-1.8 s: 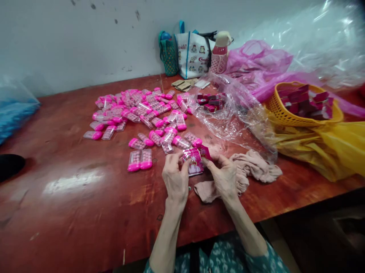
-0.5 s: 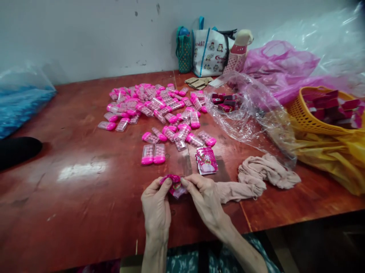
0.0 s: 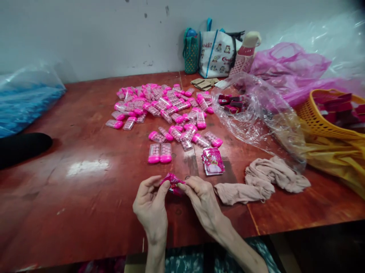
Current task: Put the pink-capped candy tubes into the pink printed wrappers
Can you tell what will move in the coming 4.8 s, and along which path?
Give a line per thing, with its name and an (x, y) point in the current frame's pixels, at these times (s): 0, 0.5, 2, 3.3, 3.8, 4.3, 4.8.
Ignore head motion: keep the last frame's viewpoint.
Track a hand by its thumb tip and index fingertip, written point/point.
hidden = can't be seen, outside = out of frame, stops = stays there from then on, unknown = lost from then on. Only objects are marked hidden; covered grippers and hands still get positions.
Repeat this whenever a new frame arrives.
pink printed wrapper: (173, 184) (173, 185) (143, 198) (152, 185) (162, 178) (162, 178) (166, 177)
pink-capped candy tube: (166, 152) (166, 152) (173, 188) (178, 195) (184, 193) (187, 188) (184, 192)
left hand: (168, 182)/(160, 178) (167, 189)/(165, 186) (131, 183)/(137, 187) (154, 181)/(152, 178) (166, 180)/(179, 178) (173, 181)/(182, 174) (171, 178)/(186, 176)
right hand: (181, 184)/(182, 195) (181, 189)/(179, 196) (182, 183)/(169, 176) (173, 197)/(178, 193) (179, 193)/(182, 187) (183, 192)/(183, 189) (182, 196)/(181, 192)

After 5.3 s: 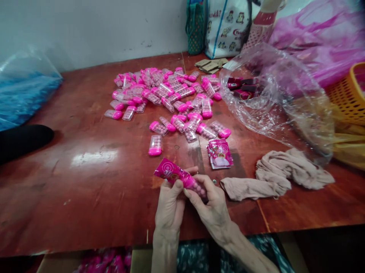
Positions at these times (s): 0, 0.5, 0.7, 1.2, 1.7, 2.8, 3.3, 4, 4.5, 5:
pink printed wrapper: (170, 171) (178, 168) (179, 167) (180, 165) (182, 168) hidden hidden hidden hidden hidden
pink-capped candy tube: (194, 186) (191, 183) (190, 181) (186, 174) (186, 173) hidden hidden hidden hidden hidden
pink printed wrapper: hidden hidden hidden hidden hidden (225, 150) (229, 155) (191, 175) (166, 168) (163, 139)
left hand: (183, 178)/(191, 170) (186, 178)/(191, 172) (184, 176)/(190, 172) (186, 177)/(194, 181) (191, 180)/(200, 177) unknown
right hand: (187, 191)/(188, 183) (189, 193)/(185, 192) (187, 191)/(185, 190) (191, 185)/(187, 191) (191, 183)/(192, 201) (226, 157)/(228, 166) (239, 162)/(231, 164) (201, 180)/(202, 197) (180, 170)/(180, 177) (176, 138)/(170, 129)

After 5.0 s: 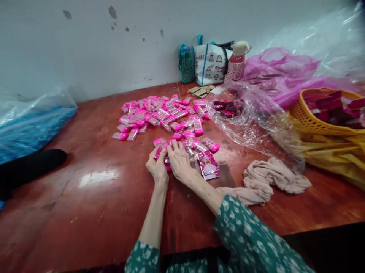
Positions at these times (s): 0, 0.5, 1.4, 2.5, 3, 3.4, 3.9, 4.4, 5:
pink printed wrapper: (161, 155) (160, 174) (177, 189) (149, 197) (151, 196) (160, 196) (164, 190) (160, 188) (161, 183)
pink-capped candy tube: (156, 161) (156, 161) (156, 161) (170, 190) (184, 185) (184, 181) (187, 184) (184, 187) (181, 193)
bunch of pink-capped candy tubes: (186, 145) (187, 153) stops
left hand: (166, 150)/(161, 146) (161, 165)/(157, 163) (172, 187)/(169, 187) (137, 191)/(138, 193) (139, 194)/(139, 195) (154, 195)/(155, 195) (159, 190)/(161, 186) (169, 190)/(154, 186) (171, 192)/(173, 190)
right hand: (172, 154)/(168, 146) (204, 150)/(198, 149) (183, 183)/(182, 189) (168, 189)/(173, 181) (176, 181)/(185, 173) (176, 179)/(187, 170) (183, 178)/(189, 183) (186, 181)/(186, 186) (178, 192)/(178, 195)

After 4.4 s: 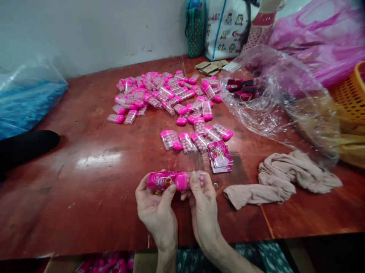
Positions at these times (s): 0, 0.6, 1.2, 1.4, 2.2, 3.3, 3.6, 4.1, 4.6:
pink printed wrapper: (163, 180) (163, 175) (161, 172) (154, 173) (163, 173) (185, 173) (199, 175) (189, 172) (190, 169)
pink-capped candy tube: (190, 180) (187, 187) (179, 188) (169, 190) (173, 189) (175, 189) (183, 193) (181, 191) (186, 191)
left hand: (173, 184)/(155, 177) (176, 186)/(177, 183) (170, 189)/(173, 194) (162, 189)/(164, 189) (173, 189)/(172, 184) (177, 196)/(173, 191) (186, 196)/(182, 192) (181, 194)/(175, 184) (182, 193)/(180, 181)
right hand: (193, 174)/(193, 179) (184, 186)/(183, 189) (181, 188)/(178, 203) (176, 191)/(170, 205) (175, 193)/(172, 207) (178, 188)/(175, 191) (181, 181)/(180, 193) (182, 183)/(179, 194) (187, 178)/(184, 188)

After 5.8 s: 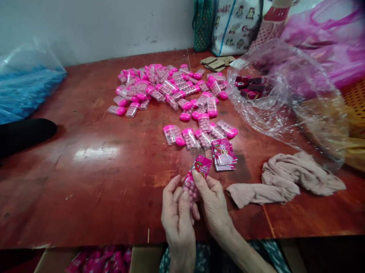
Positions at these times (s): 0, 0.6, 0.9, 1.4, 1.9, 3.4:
pink printed wrapper: (200, 168) (180, 179) (170, 175) (172, 175) (173, 179) (167, 185)
pink-capped candy tube: (191, 187) (186, 206) (181, 195) (183, 189) (182, 190) (174, 194)
left hand: (186, 191)/(179, 179) (178, 187)/(179, 190) (171, 182)/(177, 193) (176, 186)/(183, 187) (180, 190)/(187, 184) (174, 190)/(186, 186)
right hand: (195, 174)/(191, 188) (183, 193)/(181, 208) (179, 199)/(178, 212) (181, 196)/(181, 212) (182, 201)/(184, 218) (178, 201)/(178, 219)

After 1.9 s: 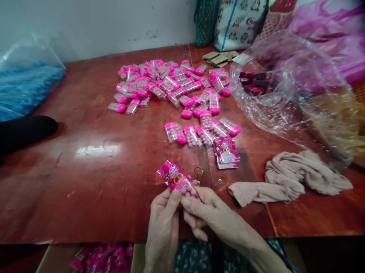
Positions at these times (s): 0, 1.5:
pink printed wrapper: (175, 177) (168, 183)
pink-capped candy tube: (184, 188) (175, 193)

